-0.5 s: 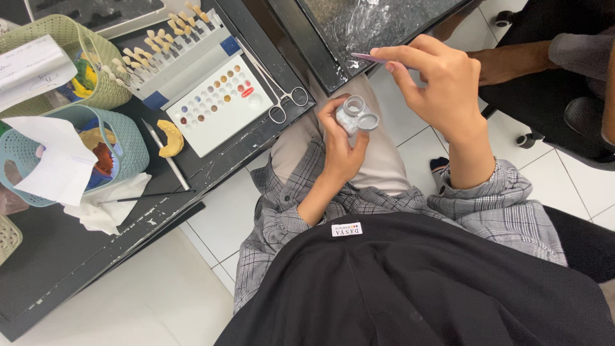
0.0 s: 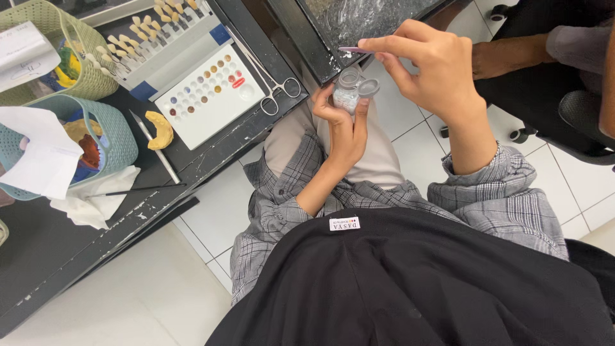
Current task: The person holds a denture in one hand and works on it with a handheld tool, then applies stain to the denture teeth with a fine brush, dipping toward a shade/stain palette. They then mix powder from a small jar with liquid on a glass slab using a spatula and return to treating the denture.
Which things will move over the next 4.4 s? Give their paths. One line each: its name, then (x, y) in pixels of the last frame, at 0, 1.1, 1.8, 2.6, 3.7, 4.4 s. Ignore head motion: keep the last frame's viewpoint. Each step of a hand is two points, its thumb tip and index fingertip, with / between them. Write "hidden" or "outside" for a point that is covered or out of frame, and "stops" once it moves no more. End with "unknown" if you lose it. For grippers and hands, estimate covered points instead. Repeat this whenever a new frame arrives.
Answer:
small clear powder jar with flip lid: (347, 93) (350, 93) (348, 94) (346, 94) (342, 96) (347, 113)
thin purple spatula: (359, 50) (361, 56) (363, 62) (359, 54) (369, 67) (364, 104)
left hand: (367, 94)/(330, 80) (369, 100)/(333, 86) (366, 99)/(331, 84) (362, 100)/(330, 84) (358, 103)/(326, 86) (362, 116)/(330, 90)
right hand: (384, 52)/(367, 47) (382, 59)/(368, 53) (389, 59)/(374, 55) (387, 59)/(368, 51) (390, 72)/(383, 63) (367, 103)/(361, 92)

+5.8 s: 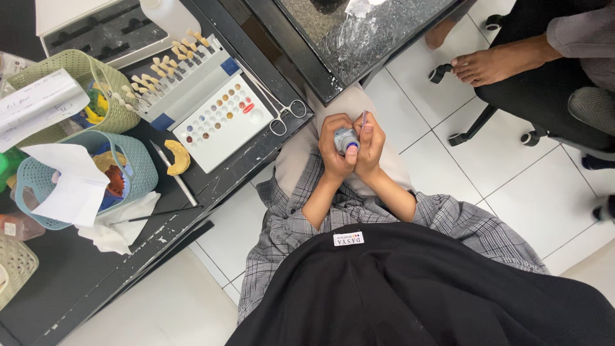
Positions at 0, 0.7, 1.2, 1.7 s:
left hand: (360, 140)/(348, 119) (352, 143)/(344, 122) (347, 148)/(340, 124) (348, 149)/(343, 125)
right hand: (369, 121)/(359, 130) (361, 121)/(354, 129) (355, 122)/(350, 131) (361, 121)/(351, 131)

